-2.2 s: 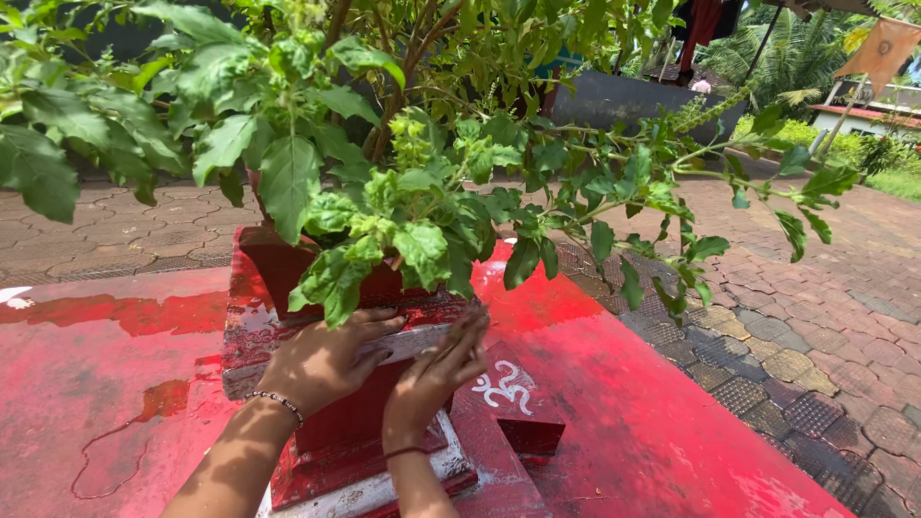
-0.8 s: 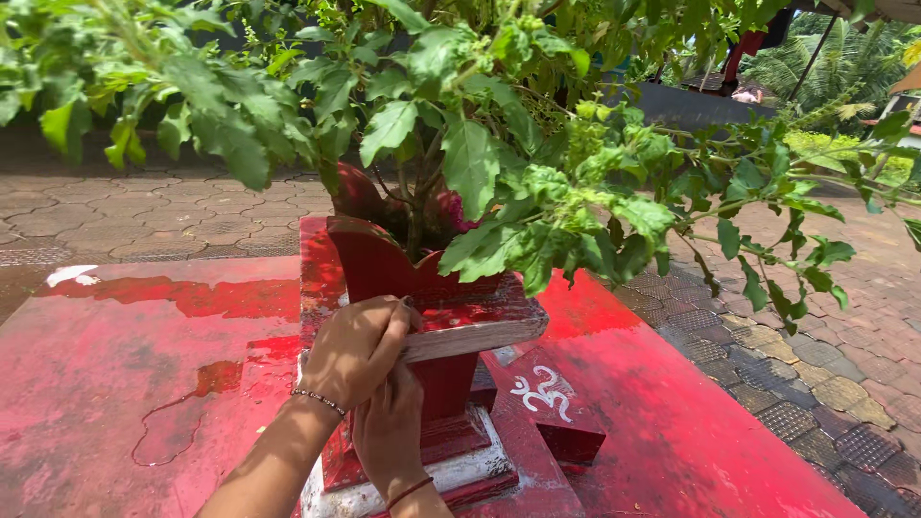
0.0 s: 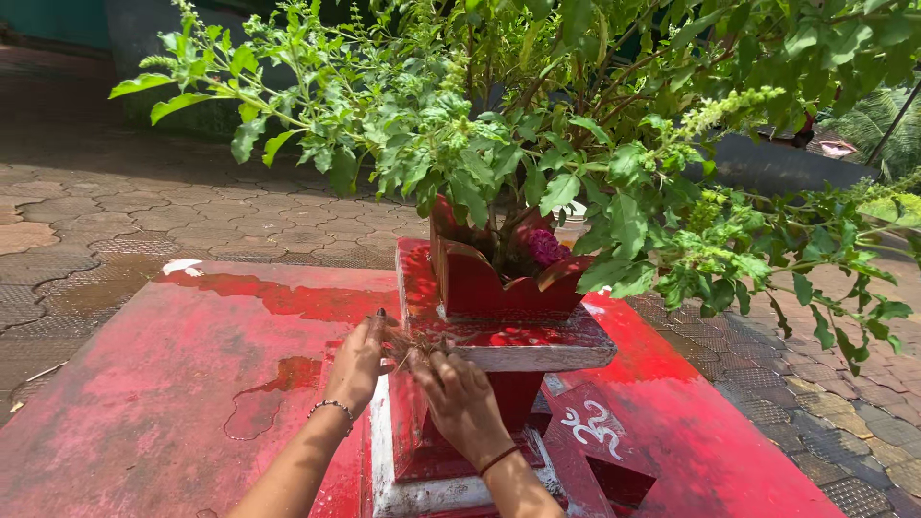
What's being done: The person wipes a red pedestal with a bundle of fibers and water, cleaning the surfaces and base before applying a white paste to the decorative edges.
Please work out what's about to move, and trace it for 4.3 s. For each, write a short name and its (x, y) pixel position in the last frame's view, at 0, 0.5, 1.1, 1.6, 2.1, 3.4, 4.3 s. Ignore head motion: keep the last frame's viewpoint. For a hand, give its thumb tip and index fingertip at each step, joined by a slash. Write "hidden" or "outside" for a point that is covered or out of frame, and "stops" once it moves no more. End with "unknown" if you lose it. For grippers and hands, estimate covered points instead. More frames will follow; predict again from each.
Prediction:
brown fiber bundle: (407, 350) (385, 384) (406, 330) (410, 343) (410, 355) hidden (401, 380)
left hand: (373, 326)/(392, 324) (377, 328)/(395, 335) (374, 319)/(385, 330) (389, 339)/(394, 336) (393, 339)/(384, 342) (411, 334)/(419, 323) (380, 304)/(416, 313)
right hand: (427, 383)/(426, 360) (420, 401)/(387, 391) (431, 366)/(416, 332) (435, 388)/(410, 359) (442, 383)/(420, 361) (434, 388)/(412, 364) (442, 409)/(411, 386)

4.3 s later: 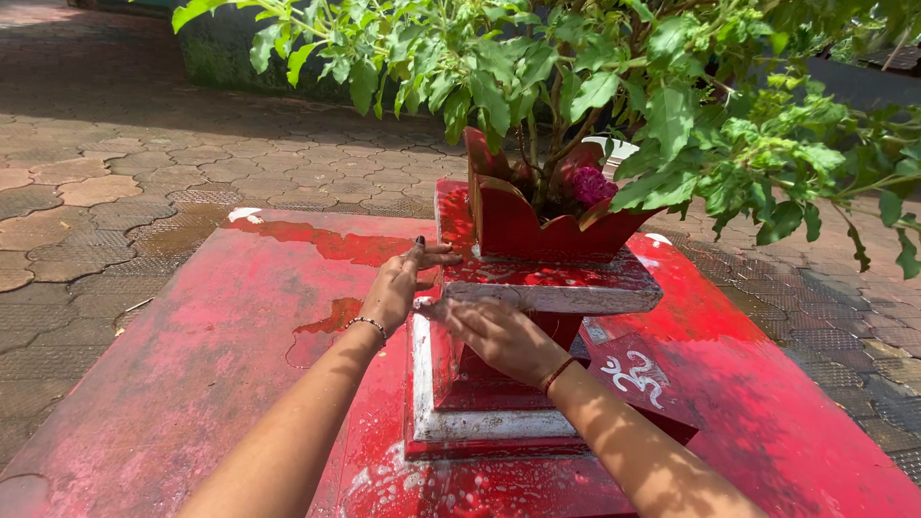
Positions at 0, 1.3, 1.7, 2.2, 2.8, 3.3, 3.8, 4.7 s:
brown fiber bundle: (436, 309) (445, 321) (444, 315) (441, 299) (441, 311) (446, 315) (456, 316) (438, 316)
left hand: (416, 239)/(450, 250) (426, 249)/(458, 257) (428, 252)/(456, 261) (436, 254)/(462, 262) (433, 259)/(457, 264) (435, 259)/(459, 260) (440, 258)/(461, 258) (429, 251)/(455, 262)
right hand: (475, 337)/(445, 315) (479, 336)/(458, 311) (471, 331)/(451, 302) (467, 322)/(450, 291) (469, 326)/(451, 299) (475, 331)/(458, 304) (485, 328)/(468, 301) (479, 337)/(456, 312)

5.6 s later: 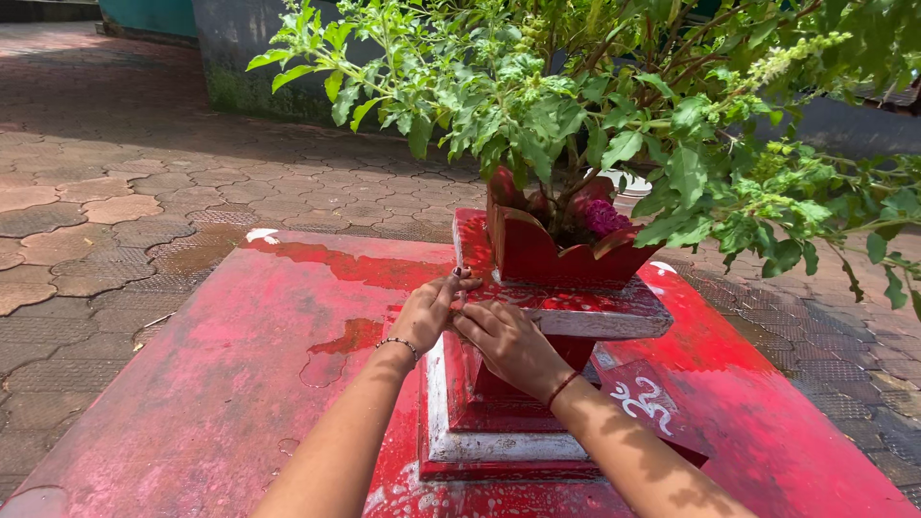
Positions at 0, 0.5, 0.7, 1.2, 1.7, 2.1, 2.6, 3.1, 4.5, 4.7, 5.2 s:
brown fiber bundle: (455, 317) (463, 328) (480, 327) (438, 311) (515, 269) (608, 288) (505, 288) (504, 227) (510, 218) (519, 217) (509, 211)
left hand: (453, 277)/(479, 281) (450, 273)/(477, 283) (447, 268)/(474, 281) (423, 284)/(451, 292) (431, 291)/(434, 303) (440, 288)/(440, 294) (446, 270)/(422, 261) (489, 298)/(465, 261) (492, 307)/(475, 262) stops
right hand: (484, 343)/(466, 325) (496, 345)/(481, 326) (510, 346)/(493, 330) (462, 342)/(443, 322) (509, 282)/(520, 260) (596, 293)/(601, 276) (523, 305)/(517, 279) (532, 260)/(524, 225) (531, 231)/(535, 206) (545, 228)/(546, 208) (525, 219)/(528, 203)

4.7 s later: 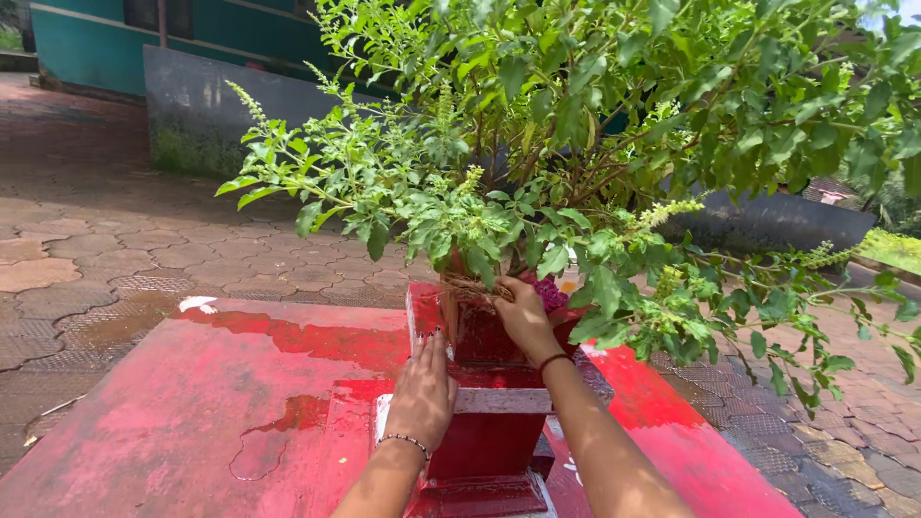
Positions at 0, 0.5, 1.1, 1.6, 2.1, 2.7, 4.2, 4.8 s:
brown fiber bundle: (473, 289) (464, 285) (462, 287) (463, 292) (462, 392) hidden (527, 319) (505, 305)
right hand: (497, 300)/(497, 280) (479, 293)/(481, 277) (476, 291)/(476, 277) (483, 310)/(471, 284) (514, 411)/(481, 381) (606, 316)/(601, 291) (543, 330)/(535, 308) (518, 334)/(507, 325)

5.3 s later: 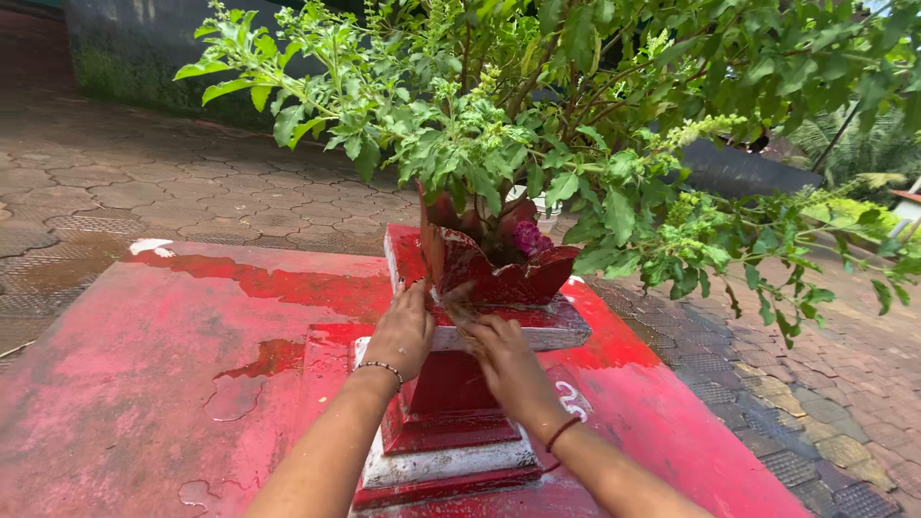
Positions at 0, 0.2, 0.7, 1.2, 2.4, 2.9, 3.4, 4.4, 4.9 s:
brown fiber bundle: (459, 304) (539, 316) (435, 391) (426, 381) outside hidden hidden (546, 394) (515, 380)
left hand: (427, 315)/(418, 283) (422, 313)/(413, 283) (425, 315)/(423, 286) (422, 312)/(427, 293) (417, 310)/(421, 304) (425, 316)/(428, 301) (428, 314)/(423, 298) (360, 320)/(349, 324) (401, 286)/(357, 275)
right hand: (478, 357)/(470, 327) (541, 340)/(533, 311) (460, 419)/(436, 405) (441, 384)/(423, 365) outside unknown

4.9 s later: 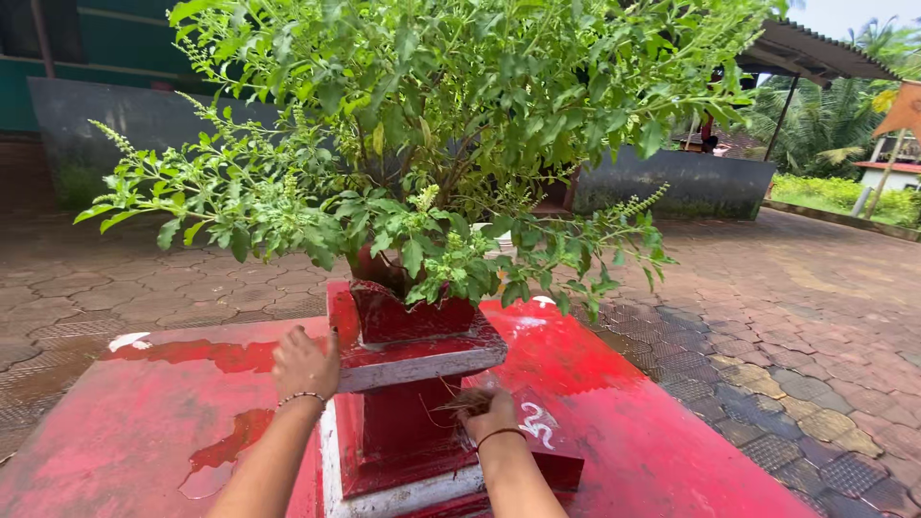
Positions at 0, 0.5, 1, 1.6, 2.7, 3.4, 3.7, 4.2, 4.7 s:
brown fiber bundle: (469, 403) (467, 385) (464, 384) (444, 391) (376, 397) (393, 401) (431, 400) (387, 402) (397, 402)
left hand: (336, 331)/(297, 327) (360, 336)/(341, 341) (368, 338)/(366, 361) (365, 338)/(363, 356) (357, 332)/(351, 356) stops
right hand: (489, 392)/(479, 387) (476, 368)/(472, 361) (488, 359)/(483, 351) (458, 377)/(458, 369) (381, 390)/(374, 379) (403, 390)/(394, 382) (433, 390)/(424, 382) (403, 393)/(395, 385) (405, 391)/(396, 384)

